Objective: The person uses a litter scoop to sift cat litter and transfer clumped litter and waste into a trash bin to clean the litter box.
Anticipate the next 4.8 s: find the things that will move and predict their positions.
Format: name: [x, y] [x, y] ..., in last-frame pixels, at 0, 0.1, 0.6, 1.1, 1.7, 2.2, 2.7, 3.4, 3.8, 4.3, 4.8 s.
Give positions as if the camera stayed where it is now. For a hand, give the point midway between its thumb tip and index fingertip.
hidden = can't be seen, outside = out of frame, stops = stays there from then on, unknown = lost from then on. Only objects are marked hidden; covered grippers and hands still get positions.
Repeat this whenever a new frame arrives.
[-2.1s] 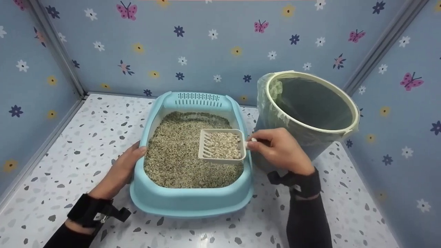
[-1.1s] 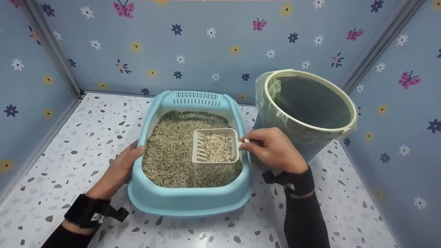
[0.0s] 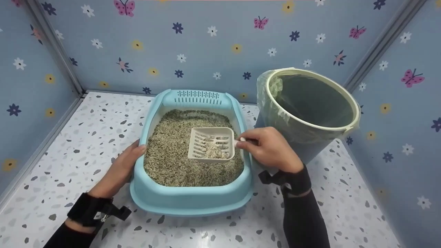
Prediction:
beige slotted litter scoop: [212, 144] [217, 144] [211, 149] [205, 154] [216, 150] [215, 148] [223, 133] [294, 81] [308, 83] stops
right hand: [233, 145] [234, 145] [232, 145] [230, 149] [235, 148] [235, 147] [244, 134] [311, 93] [321, 97] [335, 96] [336, 99]

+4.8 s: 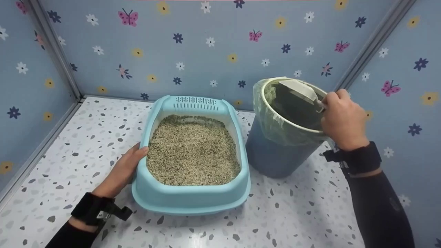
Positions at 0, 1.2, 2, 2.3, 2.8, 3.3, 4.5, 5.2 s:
beige slotted litter scoop: [301, 92] [242, 101] [202, 133] [200, 136] [200, 148] [200, 153] stops
left hand: [141, 140] [141, 140] [141, 140] [143, 140] [142, 140] [141, 140] [142, 142] [150, 158]
right hand: [324, 105] [262, 115] [219, 139] [218, 143] [211, 145] [218, 137] [239, 144] [238, 150]

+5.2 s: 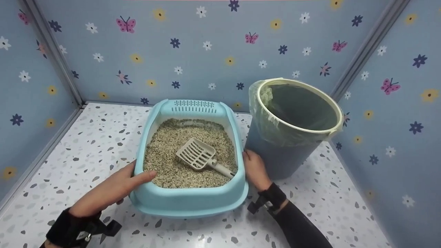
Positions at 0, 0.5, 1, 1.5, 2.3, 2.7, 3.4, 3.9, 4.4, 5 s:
light blue litter box: [190, 158] [188, 157] [188, 157] [181, 157] [178, 157] [179, 158] [177, 158] [178, 158] [179, 157] [181, 154]
left hand: [147, 161] [141, 154] [134, 156] [120, 148] [112, 143] [110, 159] [106, 154] [116, 163] [120, 167] [112, 162]
right hand: [236, 152] [236, 155] [234, 148] [229, 155] [227, 156] [233, 148] [231, 153] [235, 146] [238, 146] [240, 152]

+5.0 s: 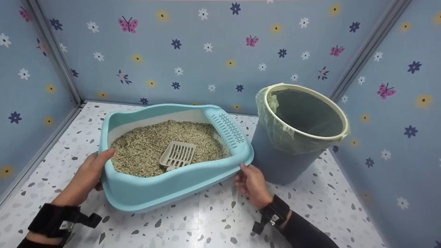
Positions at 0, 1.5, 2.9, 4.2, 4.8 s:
left hand: [108, 150] [108, 157] [109, 159] [112, 143] [121, 139]
right hand: [235, 163] [244, 160] [238, 157] [237, 157] [237, 160]

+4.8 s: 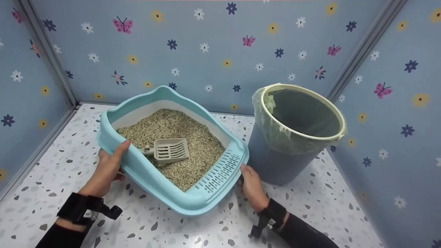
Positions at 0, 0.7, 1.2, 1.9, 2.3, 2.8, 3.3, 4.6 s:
left hand: [116, 141] [129, 145] [132, 152] [128, 148] [129, 146] [128, 154] [129, 151] unknown
right hand: [235, 161] [237, 163] [240, 160] [235, 157] [234, 163] [226, 151] [228, 154] unknown

